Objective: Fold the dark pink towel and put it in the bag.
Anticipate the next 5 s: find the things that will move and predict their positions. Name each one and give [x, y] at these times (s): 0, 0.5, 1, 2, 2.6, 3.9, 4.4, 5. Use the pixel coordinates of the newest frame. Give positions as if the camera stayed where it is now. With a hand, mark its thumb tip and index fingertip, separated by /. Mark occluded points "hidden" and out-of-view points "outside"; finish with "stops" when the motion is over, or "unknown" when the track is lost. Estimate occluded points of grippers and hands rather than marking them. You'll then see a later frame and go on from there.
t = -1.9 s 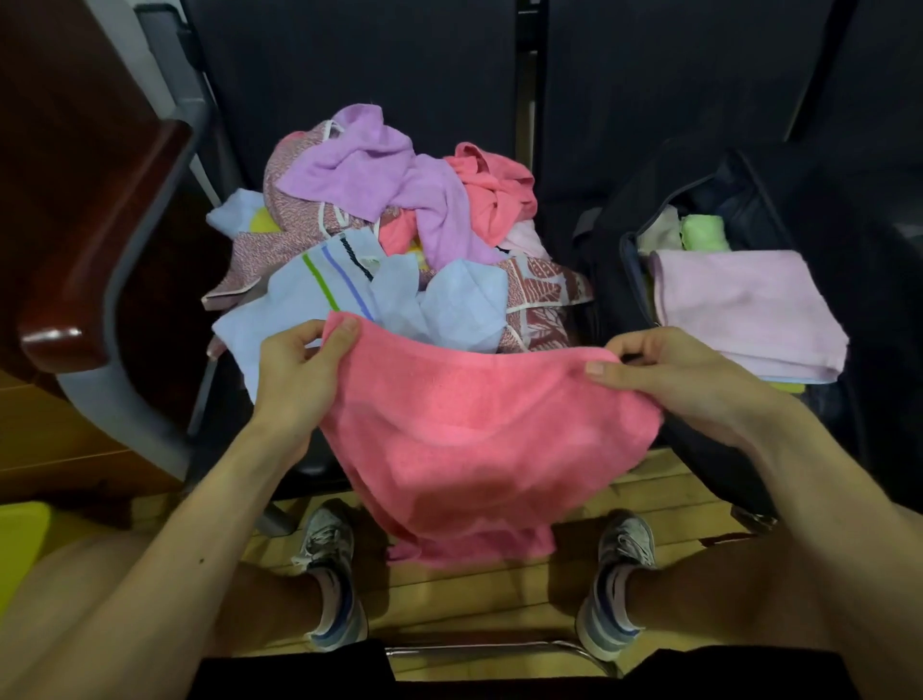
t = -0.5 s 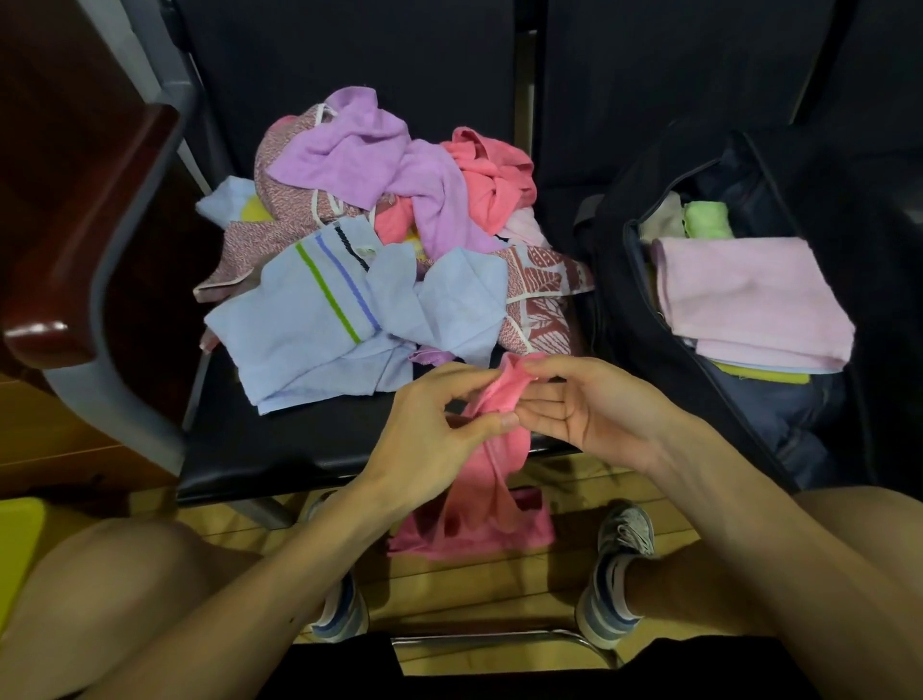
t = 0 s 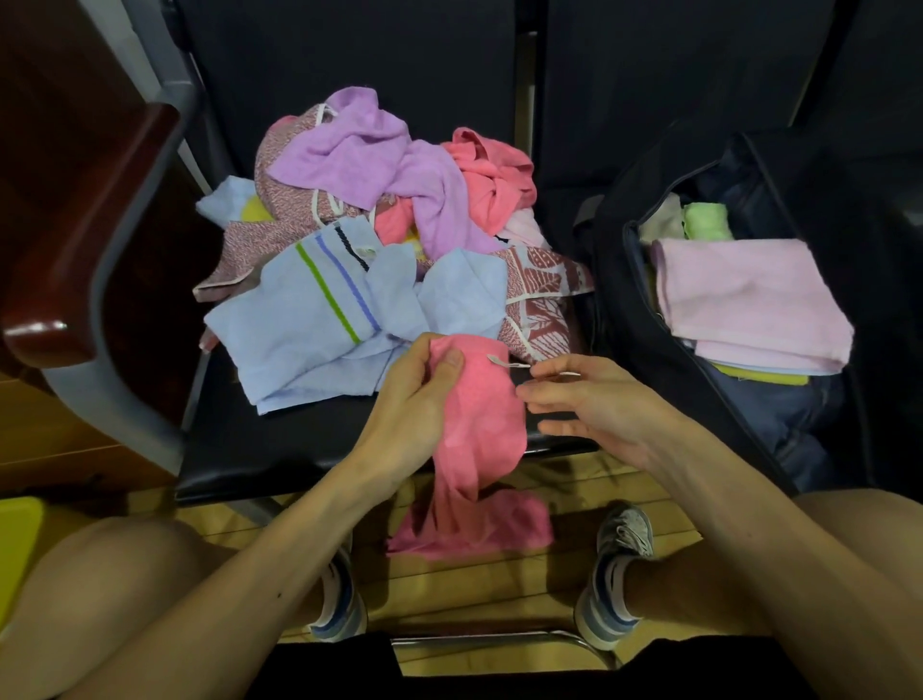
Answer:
dark pink towel: [476, 440] [459, 426] [480, 428] [511, 404] [565, 391] [469, 486] [512, 451] [502, 511]
left hand: [458, 349]/[464, 375] [429, 339]/[465, 337] [358, 287]/[385, 286] [413, 315]/[468, 327] [525, 474]/[537, 474] [445, 440]/[451, 443] [489, 472]/[469, 382] [457, 467]/[438, 431]
right hand: [514, 396]/[522, 377] [485, 460]/[472, 415] [515, 433]/[474, 395] [545, 335]/[507, 320] [602, 299]/[584, 288] [523, 419]/[517, 394] [576, 376]/[534, 324] [531, 444]/[519, 402]

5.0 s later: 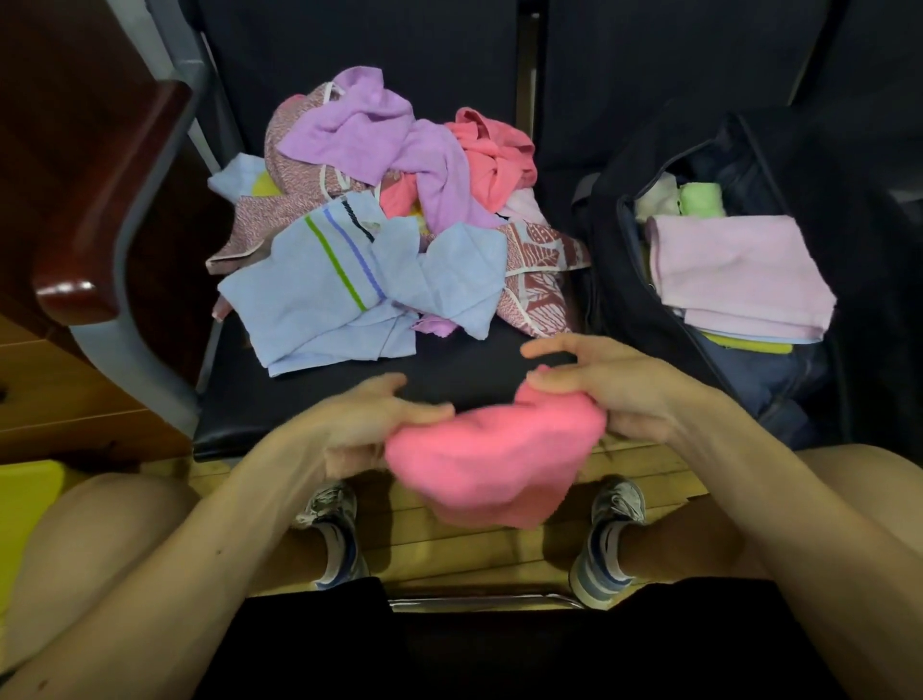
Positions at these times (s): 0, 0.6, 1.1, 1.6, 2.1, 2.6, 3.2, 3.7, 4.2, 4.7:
dark pink towel: [498, 455] [446, 390] [474, 460] [466, 409] [475, 416] [475, 365] [463, 404] [507, 383] [504, 408] [491, 379]
left hand: [456, 414]/[439, 388] [394, 351]/[400, 315] [417, 347]/[428, 353] [420, 370]/[417, 324] [421, 348]/[402, 363] [409, 287]/[413, 315] [344, 257]/[356, 295] [350, 268]/[473, 292] [470, 335]/[494, 334] [424, 304]/[423, 313]
right hand: [525, 390]/[515, 356] [525, 344]/[523, 315] [508, 430]/[498, 413] [523, 373]/[523, 327] [536, 345]/[570, 364] [563, 286]/[535, 317] [501, 372]/[466, 357] [572, 286]/[531, 286] [568, 274]/[520, 308] [543, 306]/[531, 319]

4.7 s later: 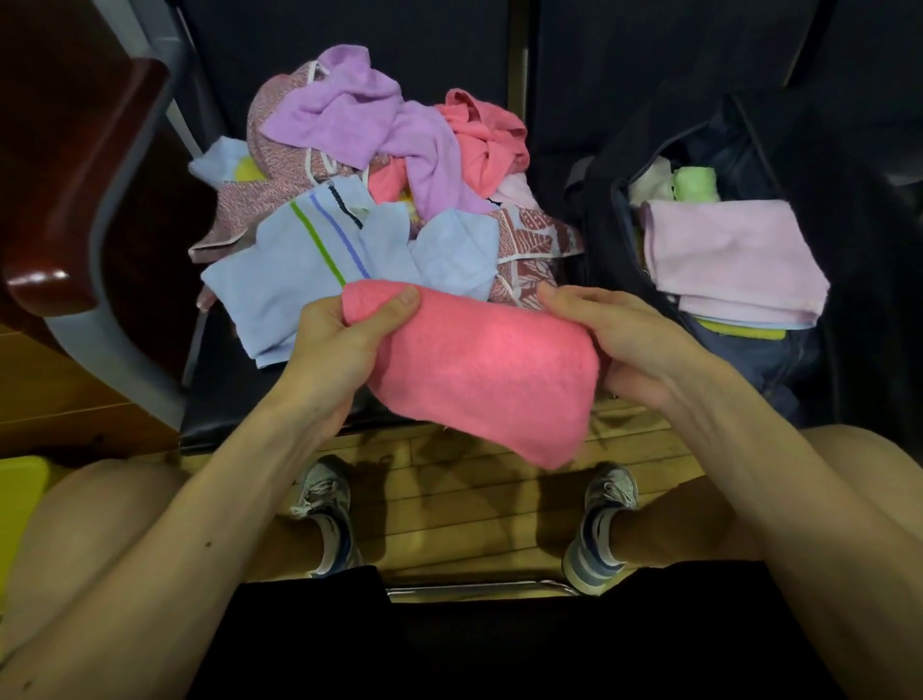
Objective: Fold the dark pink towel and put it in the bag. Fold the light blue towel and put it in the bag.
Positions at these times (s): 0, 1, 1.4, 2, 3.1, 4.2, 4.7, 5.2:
dark pink towel: [483, 368] [452, 344] [459, 347] [417, 401] [735, 243] [733, 259] stops
plain light blue towel: [447, 253] [447, 253] [447, 253] [447, 253] [447, 253] [447, 253] [453, 256] [443, 272]
left hand: [414, 292]/[413, 301] [397, 307]/[381, 259] [402, 301]/[389, 273] [367, 259]/[376, 268] [702, 220]/[691, 191] [420, 278]/[420, 277] [416, 311]/[427, 291] [424, 241]/[428, 242]
right hand: [536, 293]/[524, 307] [532, 293]/[535, 255] [551, 275]/[541, 273] [492, 362]/[459, 331] [782, 224]/[784, 202] [498, 274]/[498, 247] [484, 284]/[478, 284] [422, 321]/[440, 252]

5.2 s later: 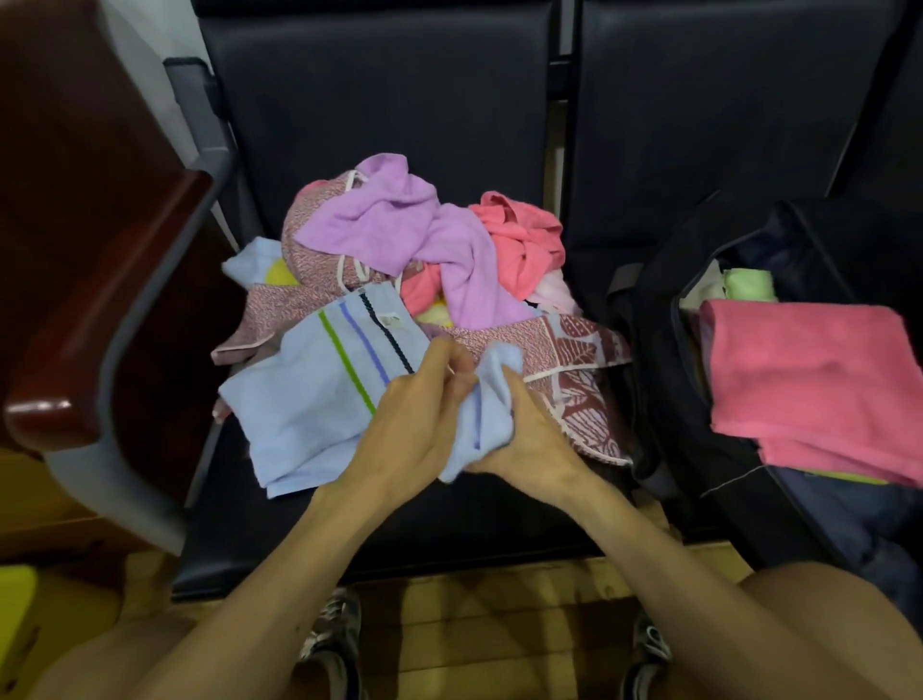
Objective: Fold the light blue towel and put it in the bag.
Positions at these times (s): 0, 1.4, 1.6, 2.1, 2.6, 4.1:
plain light blue towel: [483, 407] [577, 536] [595, 514] [568, 496] [538, 521] [535, 527]
left hand: [464, 377]/[468, 378] [507, 570]/[487, 573] [493, 492]/[483, 478] [440, 470]/[439, 428] [479, 421]/[478, 418] [543, 444]/[560, 455]
right hand: [457, 459]/[478, 373] [661, 447]/[641, 429] [685, 408]/[664, 431] [722, 383]/[714, 445] [633, 418]/[614, 440] [568, 502]/[571, 434]

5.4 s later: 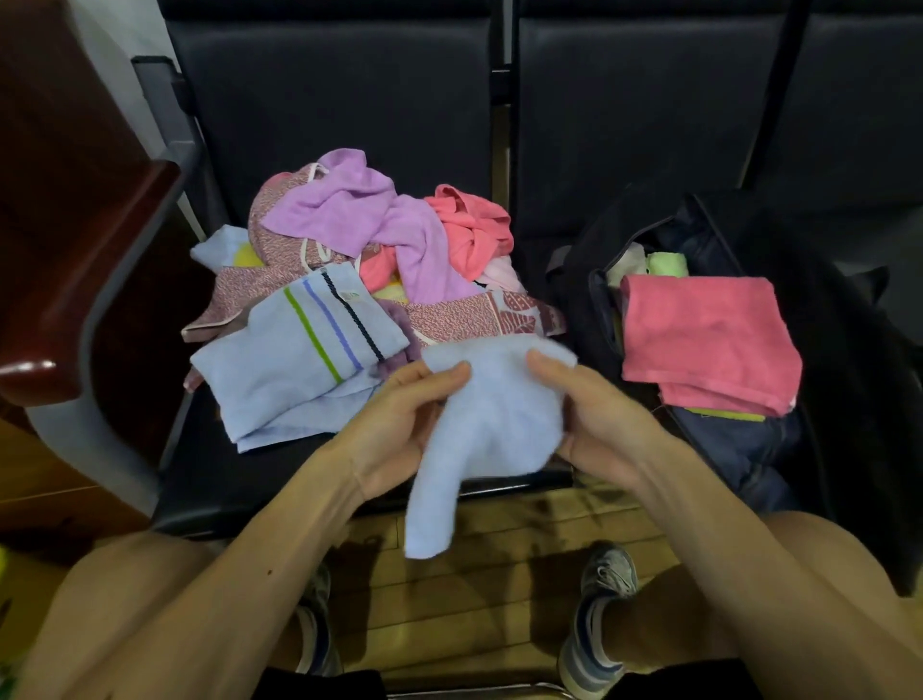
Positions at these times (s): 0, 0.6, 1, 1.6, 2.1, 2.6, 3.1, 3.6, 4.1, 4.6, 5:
plain light blue towel: [487, 416] [472, 452] [482, 359] [474, 403] [483, 397] [455, 420] [473, 403] [483, 404] [480, 395] [498, 390] [566, 327]
left hand: [479, 372]/[493, 364] [450, 403]/[464, 400] [435, 385]/[446, 350] [412, 368]/[431, 359] [420, 370]/[435, 363] [427, 365]/[443, 351] [410, 344]/[454, 352] [450, 397]/[459, 374] [421, 386]/[439, 391] [437, 349]/[464, 355] [541, 307]/[519, 296]
right hand: [523, 362]/[495, 365] [489, 424]/[494, 412] [519, 376]/[510, 350] [537, 354]/[525, 347] [546, 354]/[533, 340] [482, 435]/[464, 390] [502, 387]/[483, 374] [511, 375]/[500, 365] [529, 380]/[514, 384] [520, 380]/[553, 389] [589, 316]/[607, 306]

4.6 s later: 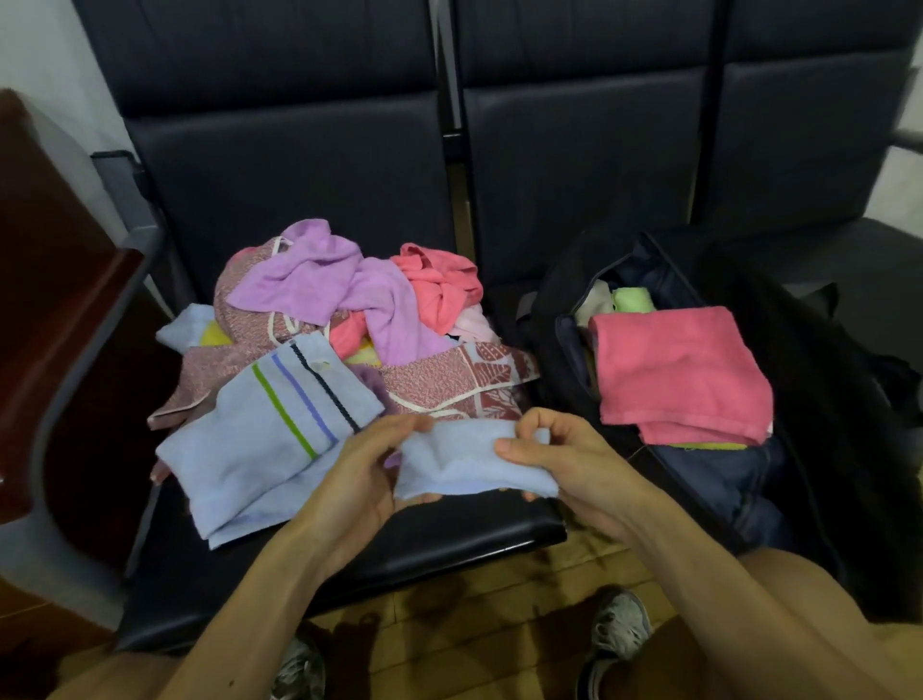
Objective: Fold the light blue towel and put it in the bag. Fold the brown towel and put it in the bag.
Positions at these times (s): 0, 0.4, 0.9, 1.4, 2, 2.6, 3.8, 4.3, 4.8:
plain light blue towel: [473, 459] [534, 384] [622, 314] [589, 304] [586, 294] stops
brown and white patterned towel: [459, 382] [459, 382] [459, 382] [459, 382] [459, 382] [445, 382] [435, 431] [423, 377] [428, 357]
striped light blue towel: [267, 433] [267, 433] [267, 433] [267, 433] [267, 433] [267, 433] [274, 458] [229, 455] [281, 607]
plain gray-brown towel: hidden hidden hidden hidden hidden hidden [321, 404] [307, 429] [290, 461]
left hand: [407, 422]/[436, 424] [507, 368]/[487, 354] [616, 298]/[640, 278] [588, 303]/[588, 283] [525, 307]/[529, 301] [408, 409]/[428, 379] [351, 447]/[290, 364] [393, 441]/[331, 309] [296, 357]/[304, 354]
right hand: [494, 447]/[527, 453] [555, 372]/[572, 360] [626, 319]/[637, 301] [595, 316]/[598, 312] [542, 335]/[543, 335] [456, 400]/[444, 371] [414, 367]/[397, 369] [351, 296]/[339, 287] [348, 272]/[328, 290]

